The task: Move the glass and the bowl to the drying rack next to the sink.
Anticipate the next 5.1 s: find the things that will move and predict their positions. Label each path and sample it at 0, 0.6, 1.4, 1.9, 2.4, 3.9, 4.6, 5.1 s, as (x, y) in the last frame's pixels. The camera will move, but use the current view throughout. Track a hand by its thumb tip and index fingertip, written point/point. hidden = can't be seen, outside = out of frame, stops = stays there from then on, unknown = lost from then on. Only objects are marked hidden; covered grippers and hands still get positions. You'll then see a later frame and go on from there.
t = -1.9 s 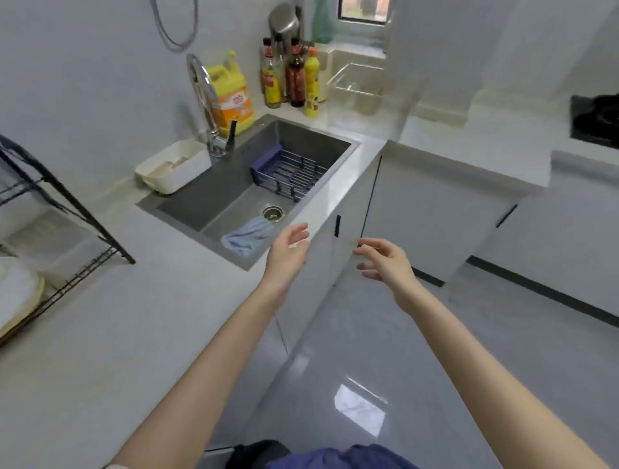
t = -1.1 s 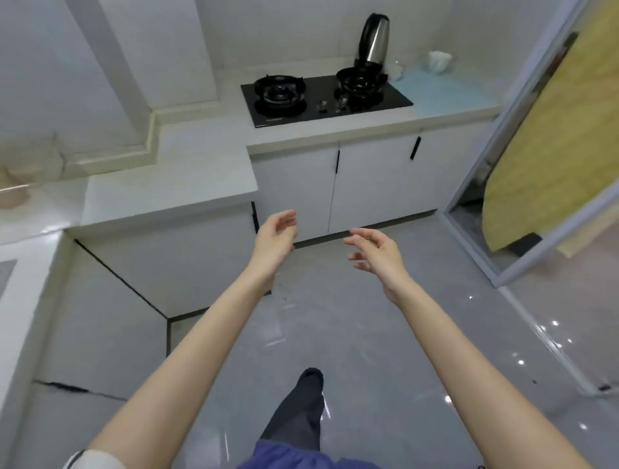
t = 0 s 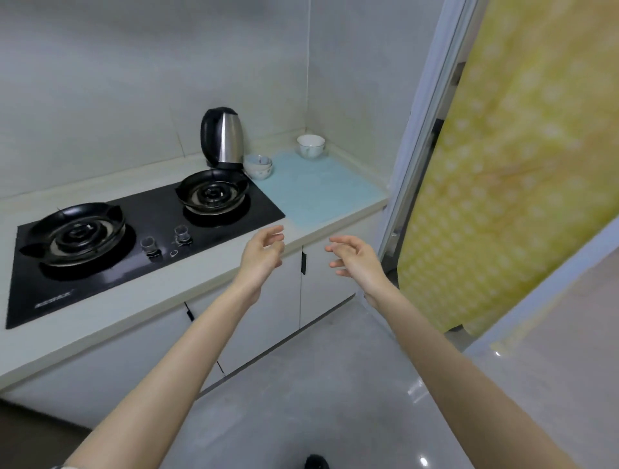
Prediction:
stack of white bowls: (310, 145) (310, 145) (310, 145) (310, 144) (310, 146) (303, 163) (300, 195) (299, 196)
left hand: (278, 243)/(282, 227) (308, 169)/(310, 161) (307, 141)/(306, 139) (301, 137)/(300, 136) (302, 140)/(301, 139) (289, 160)/(290, 161) (294, 186)/(290, 192) (294, 191)/(288, 193)
right hand: (335, 247)/(329, 241) (341, 165)/(338, 163) (330, 141)/(329, 141) (319, 141)/(318, 147) (320, 147)/(317, 148) (321, 156)/(320, 157) (315, 183)/(314, 186) (313, 182)/(310, 184)

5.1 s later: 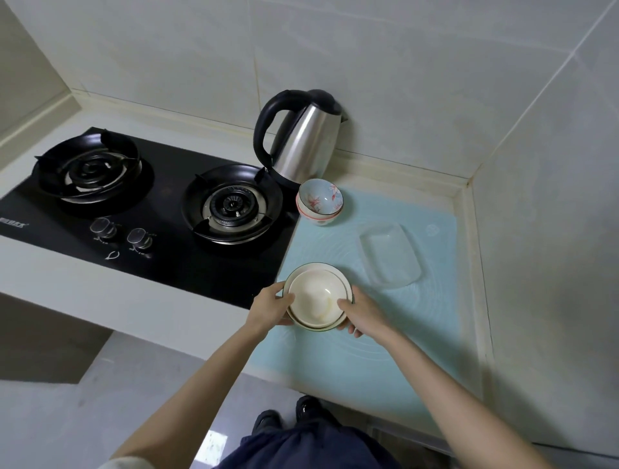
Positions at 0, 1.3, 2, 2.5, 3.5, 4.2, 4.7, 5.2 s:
stack of white bowls: (317, 296) outside outside outside outside outside outside outside
left hand: (291, 297)/(293, 286) outside outside outside outside outside outside outside
right hand: (342, 303)/(339, 299) outside outside outside outside outside outside outside

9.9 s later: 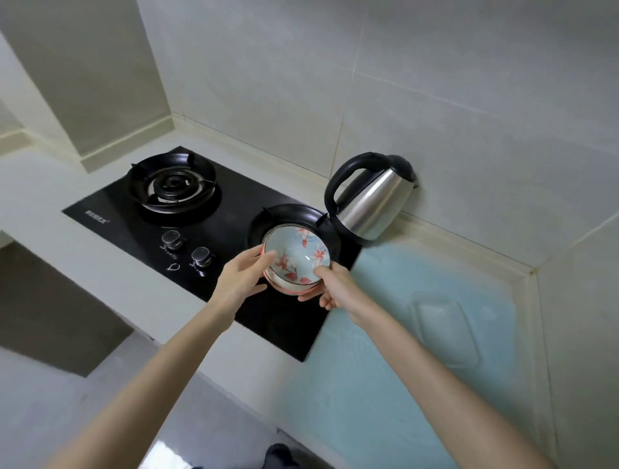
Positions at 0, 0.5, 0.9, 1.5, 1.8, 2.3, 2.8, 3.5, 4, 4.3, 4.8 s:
stack of blue floral bowls: (295, 258) (94, 279) outside outside outside outside outside outside outside outside outside
left hand: (275, 249)/(273, 244) (44, 281)/(64, 269) outside outside outside outside outside outside outside outside outside
right hand: (317, 272)/(309, 271) (126, 288)/(126, 284) outside outside outside outside outside outside outside outside outside

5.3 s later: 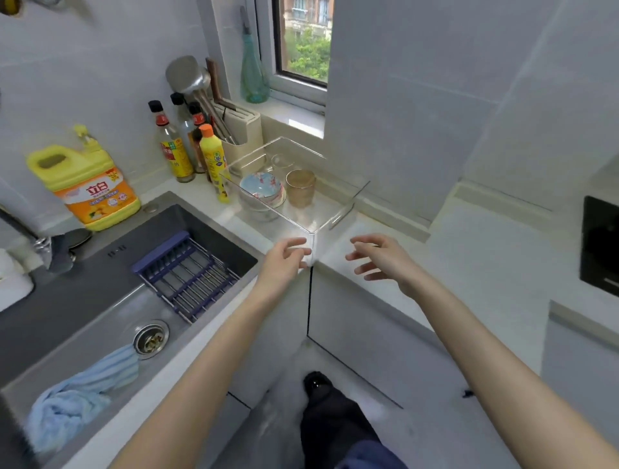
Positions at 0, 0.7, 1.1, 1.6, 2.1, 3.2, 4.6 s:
left hand: (302, 250)/(308, 241) (598, 382)/(595, 366) outside outside outside outside outside
right hand: (358, 244)/(350, 243) outside outside outside outside outside outside

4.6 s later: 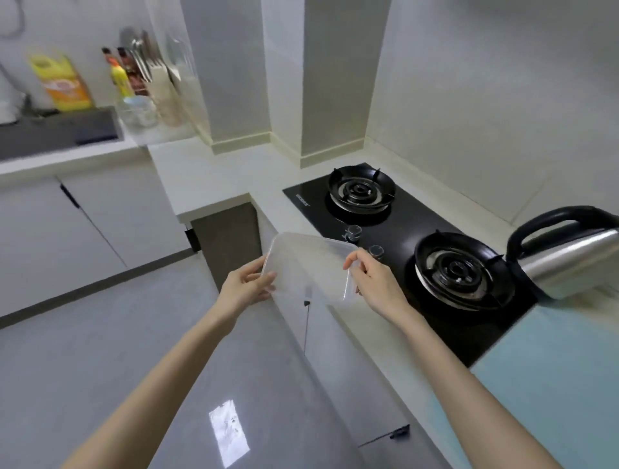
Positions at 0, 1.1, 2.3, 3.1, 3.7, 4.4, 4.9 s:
small clear rectangular container: (309, 268) (87, 154) (114, 77) (144, 117) (139, 118) (139, 118) hidden
left hand: (275, 273)/(277, 255) (50, 159)/(57, 157) (103, 84)/(110, 87) (123, 103)/(126, 99) (116, 97)/(119, 91) (112, 109)/(124, 105) (141, 143)/(160, 139)
right hand: (355, 268)/(346, 272) (114, 135)/(103, 131) (141, 72)/(138, 68) (166, 113)/(162, 115) (149, 97)/(150, 97) (138, 127)/(147, 125) (148, 184)/(165, 179)

